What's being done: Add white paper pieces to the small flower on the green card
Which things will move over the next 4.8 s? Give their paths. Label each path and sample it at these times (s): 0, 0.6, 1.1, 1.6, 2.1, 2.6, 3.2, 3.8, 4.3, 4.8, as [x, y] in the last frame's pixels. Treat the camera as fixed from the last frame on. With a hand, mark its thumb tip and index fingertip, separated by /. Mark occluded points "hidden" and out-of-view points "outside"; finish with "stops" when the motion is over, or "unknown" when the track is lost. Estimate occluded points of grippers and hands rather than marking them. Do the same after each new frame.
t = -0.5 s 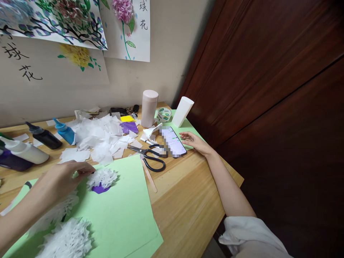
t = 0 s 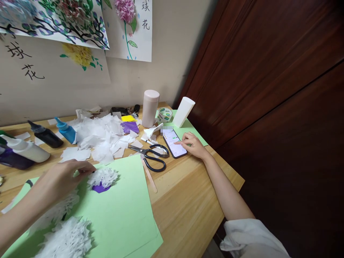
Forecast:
right hand: [180, 143]/[174, 143] [177, 144]/[171, 142] [177, 142]/[170, 139] [179, 140]/[172, 138] [179, 140]/[173, 140] [181, 140]/[174, 140] [179, 142]/[172, 141] [182, 139]/[175, 138] [183, 142]/[186, 143] [183, 146]/[187, 146]

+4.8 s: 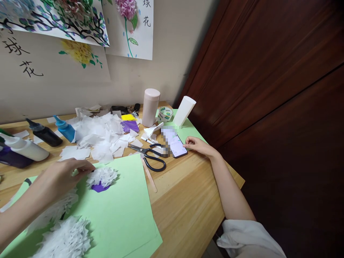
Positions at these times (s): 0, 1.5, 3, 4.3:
right hand: [183, 146]/[187, 146] [176, 144]/[169, 140] [177, 142]/[170, 138] [182, 140]/[175, 138]

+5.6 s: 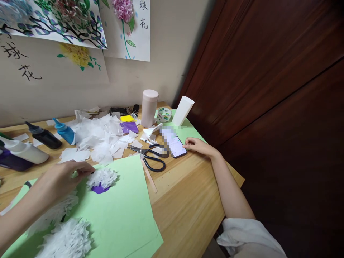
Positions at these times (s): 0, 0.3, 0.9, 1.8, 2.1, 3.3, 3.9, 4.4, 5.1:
right hand: [183, 147]/[188, 147] [184, 149]/[190, 148] [176, 144]/[169, 140] [179, 144]/[174, 149] [180, 148]/[176, 154] [188, 142]/[183, 147] [181, 147]/[178, 130] [179, 155]/[176, 136] [182, 134]/[177, 129]

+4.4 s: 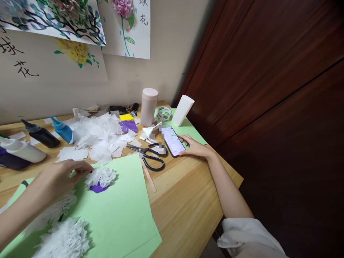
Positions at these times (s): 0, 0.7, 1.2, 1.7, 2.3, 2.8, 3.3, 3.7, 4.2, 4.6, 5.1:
right hand: [179, 154]/[175, 135] [181, 133]/[177, 128] [175, 140]/[168, 137] [175, 140]/[168, 135] [178, 139]/[177, 127] [181, 136]/[171, 136] [177, 138]/[167, 138] [176, 139]/[167, 138] [176, 139]/[167, 139] [183, 134]/[174, 133] [176, 138]/[168, 134]

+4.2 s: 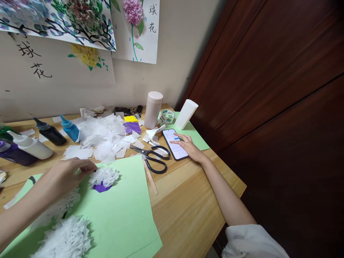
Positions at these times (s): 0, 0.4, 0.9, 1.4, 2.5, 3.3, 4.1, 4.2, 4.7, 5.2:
right hand: [179, 143]/[170, 142] [186, 137]/[177, 136] [179, 141]/[172, 137] [179, 142]/[171, 139] [178, 143]/[170, 139] [183, 152]/[184, 146] [181, 139]/[175, 137] [181, 140]/[174, 136] [181, 140]/[176, 133] [175, 144]/[172, 136]

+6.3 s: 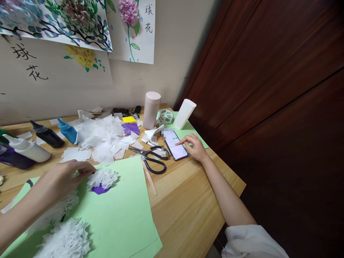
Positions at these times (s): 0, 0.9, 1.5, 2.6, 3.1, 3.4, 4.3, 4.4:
left hand: [91, 173]/[92, 173] [91, 172]/[92, 173] [91, 172]/[92, 173] [90, 173]/[92, 173] [90, 173]/[92, 173] [89, 173]/[92, 173] [73, 166]/[73, 159] [73, 165]/[77, 160]
right hand: [185, 143]/[177, 144] [182, 143]/[174, 142] [182, 143]/[173, 141] [193, 143]/[191, 147] [190, 142]/[187, 145] [193, 143]/[189, 147] [192, 135]/[189, 135] [194, 135]/[190, 134]

